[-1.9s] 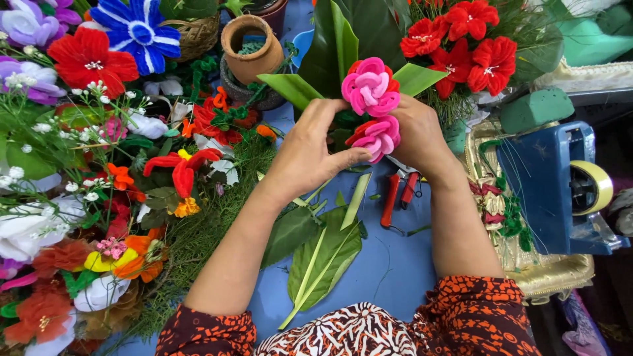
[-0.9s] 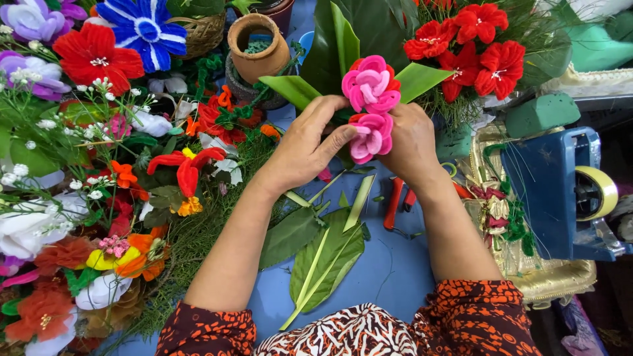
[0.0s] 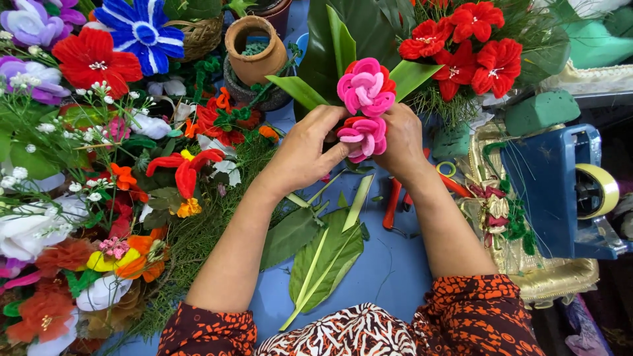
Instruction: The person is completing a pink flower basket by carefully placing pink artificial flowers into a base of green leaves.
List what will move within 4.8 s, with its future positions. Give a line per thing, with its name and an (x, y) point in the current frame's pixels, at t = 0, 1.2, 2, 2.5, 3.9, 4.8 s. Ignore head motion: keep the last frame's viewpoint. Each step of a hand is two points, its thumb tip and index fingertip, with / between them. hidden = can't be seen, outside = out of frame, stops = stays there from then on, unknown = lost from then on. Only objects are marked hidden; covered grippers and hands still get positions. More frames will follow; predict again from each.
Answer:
small pink and red pipe-cleaner flower: (325, 178) (325, 178) (309, 155) (322, 134) (458, 62) (434, 75)
pink pipe-cleaner rose with red edge: (363, 137) (376, 141) stops
left hand: (355, 144)/(355, 114) (318, 148)/(313, 132) (287, 174)/(271, 168) (330, 160)/(342, 137) (367, 141)/(380, 114) (360, 142)/(366, 115)
right hand: (354, 127)/(368, 134) (406, 118)/(402, 108) (436, 112)/(437, 104) (371, 174)/(373, 158) (409, 100)/(419, 97) (408, 116)/(415, 118)

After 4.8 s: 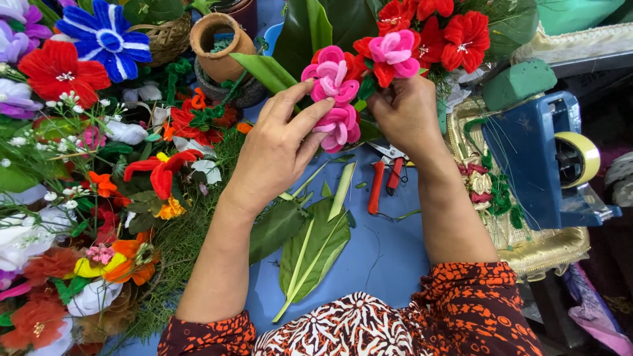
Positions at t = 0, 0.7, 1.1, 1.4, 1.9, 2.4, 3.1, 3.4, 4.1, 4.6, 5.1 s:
small pink and red pipe-cleaner flower: (393, 54) (397, 60) (400, 60) (406, 57) (403, 62) (391, 70) (399, 79) (394, 84) (442, 64) (363, 108) (212, 75)
left hand: (326, 129)/(330, 101) (323, 131)/(325, 101) (332, 132)/(324, 91) (330, 137)/(322, 92) (311, 135)/(311, 129) (314, 139)/(313, 133) (315, 137)/(319, 127) (315, 137)/(317, 127) (315, 141)/(314, 131) (327, 176)/(329, 128) (256, 125)/(244, 88)
right hand: (379, 99)/(385, 101) (389, 104)/(385, 104) (382, 100)/(378, 103) (379, 98)/(387, 106) (390, 104)/(388, 106) (382, 110)/(376, 105) (387, 112)/(382, 103) (380, 114)/(375, 106) (386, 90)/(389, 78) (362, 145)/(364, 140) (370, 109)/(368, 106)

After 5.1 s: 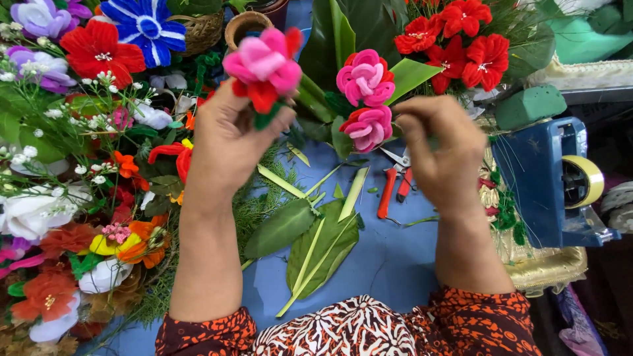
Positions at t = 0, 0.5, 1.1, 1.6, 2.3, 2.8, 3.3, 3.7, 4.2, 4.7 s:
small pink and red pipe-cleaner flower: (263, 65) (287, 71) (288, 82) (288, 93) (292, 98) (297, 85) (308, 93) (309, 96) (310, 111) (319, 117)
left hand: (295, 117)/(290, 80) (310, 103)/(306, 87) (311, 107)/(300, 96) (312, 109)/(305, 100) (323, 111)/(323, 103) (328, 109)/(329, 118) (328, 114)/(323, 134) (324, 117)/(322, 139) (318, 128)/(316, 148) (320, 131)/(320, 151)
right hand: (403, 113)/(400, 110) (392, 127)/(390, 117) (372, 143)/(381, 125) (368, 149)/(376, 121) (367, 150)/(374, 115) (368, 151)/(375, 128) (366, 152)/(375, 128) (366, 152)/(376, 130) (366, 151)/(374, 127) (365, 149)/(373, 124)

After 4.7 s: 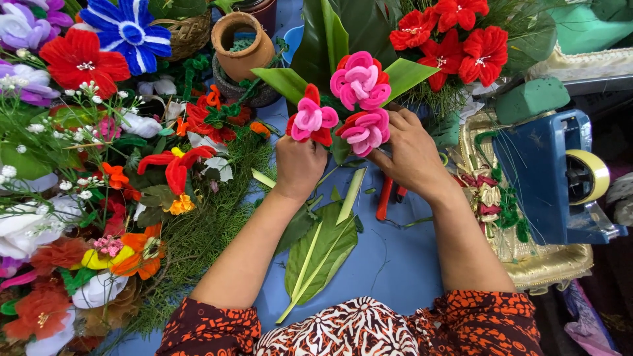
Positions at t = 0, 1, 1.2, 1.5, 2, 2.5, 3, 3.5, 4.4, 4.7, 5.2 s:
small pink and red pipe-cleaner flower: (312, 119) (322, 123) (323, 120) (328, 119) (331, 119) (316, 104) (316, 109) (320, 112) (338, 110) (340, 112) (318, 104)
left hand: (313, 134)/(314, 154) (317, 140)/(319, 152) (317, 138)/(318, 152) (323, 138)/(322, 149) (326, 135)/(326, 145) (318, 135)/(318, 145) (315, 128)/(316, 145) (320, 135)/(322, 147) (329, 133)/(334, 125) (334, 135)/(336, 123) (326, 129)/(328, 140)

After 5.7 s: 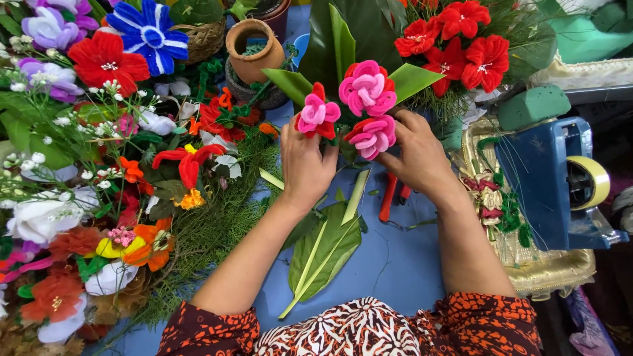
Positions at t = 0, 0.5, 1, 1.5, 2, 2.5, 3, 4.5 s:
small pink and red pipe-cleaner flower: (316, 114) (330, 114) (323, 115) (327, 115) (337, 117) (340, 116) (348, 120) (322, 113)
left hand: (337, 136)/(330, 133) (333, 129)/(333, 130) (325, 133)/(328, 149) (325, 130)/(327, 142) (331, 137)/(330, 138) (333, 135)/(332, 137) (338, 136)/(337, 138) (327, 125)/(328, 105)
right hand: (372, 156)/(381, 125) (369, 153)/(376, 121) (372, 153)/(378, 124) (371, 151)/(377, 123) (367, 153)/(377, 126) (368, 153)/(376, 129) (367, 153)/(374, 131) (395, 150)/(403, 118)

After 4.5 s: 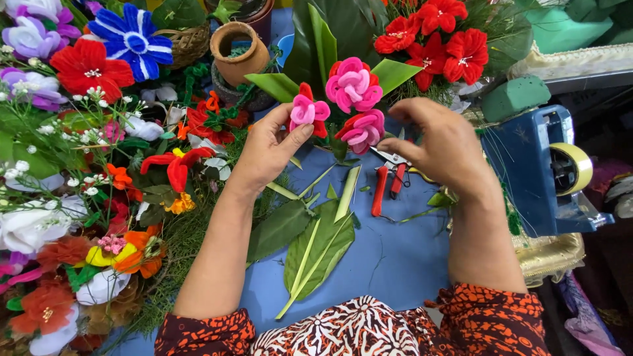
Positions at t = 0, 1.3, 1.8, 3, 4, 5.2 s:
left hand: (313, 124)/(313, 104) (301, 116)/(307, 96) (273, 101)/(300, 98) (311, 135)/(311, 131) (280, 121)/(273, 107) (294, 133)/(275, 114)
right hand: (381, 146)/(388, 114) (358, 120)/(368, 65) (342, 129)/(345, 74) (388, 125)/(385, 122) (396, 120)/(395, 118) (341, 112)/(341, 92)

